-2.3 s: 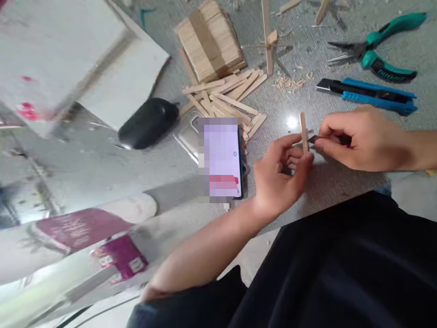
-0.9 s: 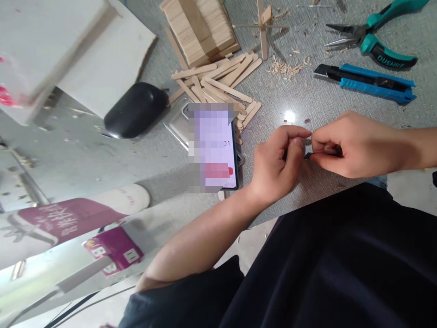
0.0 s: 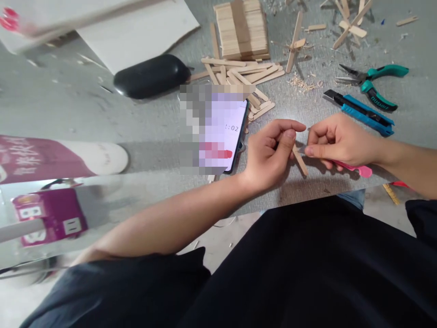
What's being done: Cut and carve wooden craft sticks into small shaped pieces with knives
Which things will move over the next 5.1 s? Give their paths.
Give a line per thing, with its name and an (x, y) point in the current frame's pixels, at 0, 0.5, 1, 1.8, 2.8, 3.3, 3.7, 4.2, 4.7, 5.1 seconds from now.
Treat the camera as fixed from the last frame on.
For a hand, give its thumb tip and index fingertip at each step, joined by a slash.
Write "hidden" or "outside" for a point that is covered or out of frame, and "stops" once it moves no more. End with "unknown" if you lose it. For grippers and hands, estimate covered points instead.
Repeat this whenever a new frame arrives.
pink-handled knife: (335, 163) (336, 164) (329, 148) (308, 153) (306, 157) (328, 156) (329, 152) (323, 160) (329, 151) (331, 147)
left hand: (297, 128)/(303, 133) (297, 128)/(303, 130) (300, 130)/(307, 130) (303, 132)/(311, 137) (308, 141)/(314, 138) (309, 143)/(314, 140) (303, 136)/(309, 132) (306, 138)/(311, 137) (308, 142)/(315, 139) (300, 135)/(307, 134)
right hand: (296, 162)/(316, 158) (298, 165)/(316, 158) (304, 158)/(318, 160) (310, 153)/(311, 150) (317, 152)/(316, 156) (311, 161)/(318, 169) (309, 155)/(318, 162) (309, 157)/(316, 162) (308, 160)/(312, 167) (308, 155)/(316, 160)

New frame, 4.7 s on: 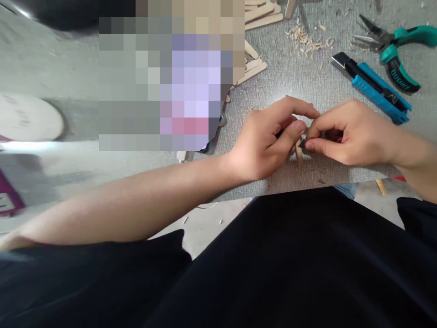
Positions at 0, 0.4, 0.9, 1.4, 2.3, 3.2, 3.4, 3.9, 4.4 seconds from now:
wooden craft stick: (299, 150) (296, 143) (297, 143) (297, 146) (297, 143) (298, 142) (299, 141) (292, 107) (311, 102)
pink-handled knife: (332, 137) (334, 132) (323, 147) (327, 141) (334, 133) (329, 138) (336, 150) (357, 126) (351, 120)
left hand: (308, 123)/(316, 120) (299, 112)/(308, 112) (297, 115)/(309, 117) (309, 123)/(312, 124) (301, 112)/(306, 113) (302, 116)/(307, 118) (303, 115)/(309, 121) (295, 90)/(277, 100) (313, 117)/(302, 121)
right hand: (305, 145)/(309, 155) (305, 140)/(315, 146) (307, 140)/(313, 147) (306, 142)/(312, 154) (304, 138)/(315, 146) (308, 139)/(315, 152) (307, 137)/(316, 148) (325, 116)/(328, 130) (326, 105)/(320, 122)

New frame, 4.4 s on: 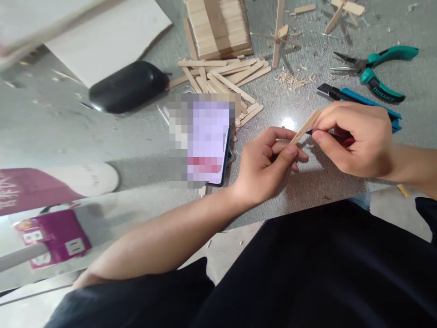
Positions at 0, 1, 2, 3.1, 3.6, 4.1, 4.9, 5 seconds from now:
pink-handled knife: (343, 139) (342, 134) (338, 147) (338, 146) (339, 147) (342, 132) stops
left hand: (306, 144)/(300, 145) (306, 148)/(307, 154) (307, 150)/(309, 153) (309, 150)/(309, 157) (309, 150)/(312, 151) (307, 147)/(307, 148) (305, 151)/(313, 146) (304, 152)/(311, 150)
right hand: (317, 131)/(316, 143) (309, 136)/(317, 147) (305, 135)/(313, 147) (303, 137)/(314, 146) (307, 139)/(309, 148) (305, 136)/(320, 140) (307, 131)/(318, 142) (307, 132)/(317, 142)

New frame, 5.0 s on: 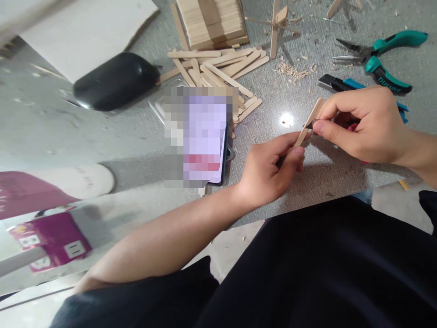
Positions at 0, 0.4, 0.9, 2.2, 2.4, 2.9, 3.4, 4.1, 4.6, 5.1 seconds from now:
wooden craft stick: (307, 125) (309, 126) (308, 124) (309, 126) (306, 124) (309, 128) (310, 128) (314, 133) (314, 131) (312, 127)
pink-handled knife: (345, 127) (343, 143) (344, 136) (344, 129) (338, 130) (333, 133) (330, 135) (336, 143) (336, 144) (334, 137)
left hand: (306, 148)/(314, 146) (307, 148)/(316, 145) (306, 145)/(312, 143) (307, 145)/(310, 142) (306, 145)/(311, 142) (307, 147)/(311, 155) (307, 147)/(308, 161) (305, 152)/(310, 158) (305, 149)/(314, 151) (305, 147)/(313, 145)
right hand: (309, 127)/(319, 137) (308, 132)/(321, 141) (310, 128)/(321, 138) (311, 129)/(313, 139) (312, 127)/(309, 130) (314, 126)/(313, 136) (310, 129)/(321, 136) (311, 139)/(332, 135) (312, 140)/(331, 137) unknown

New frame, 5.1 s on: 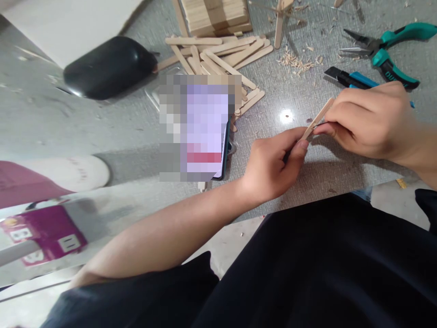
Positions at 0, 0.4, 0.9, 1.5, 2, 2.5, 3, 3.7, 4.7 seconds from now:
wooden craft stick: (316, 121) (317, 120) (318, 123) (311, 118) (299, 106) (298, 104) (312, 141) (311, 145) (309, 145)
pink-handled knife: (338, 133) (337, 127) (340, 128) (344, 128) (309, 129) (340, 122) stops
blue utility knife: (361, 82) (361, 82) (361, 82) (361, 82) (361, 82) (360, 80) (388, 39) (399, 64) hidden
left hand: (309, 141)/(316, 140) (310, 141)/(317, 142) (311, 143)/(318, 150) (307, 138)/(314, 137) (300, 127)/(305, 130) (299, 124)/(305, 129) (299, 141)/(309, 142) (298, 139)/(303, 142) (299, 137)/(301, 144)

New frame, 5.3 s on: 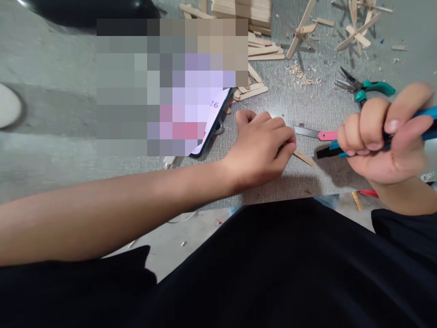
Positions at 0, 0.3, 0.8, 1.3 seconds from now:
blue utility knife: (382, 138) (372, 156) (367, 158) (362, 159)

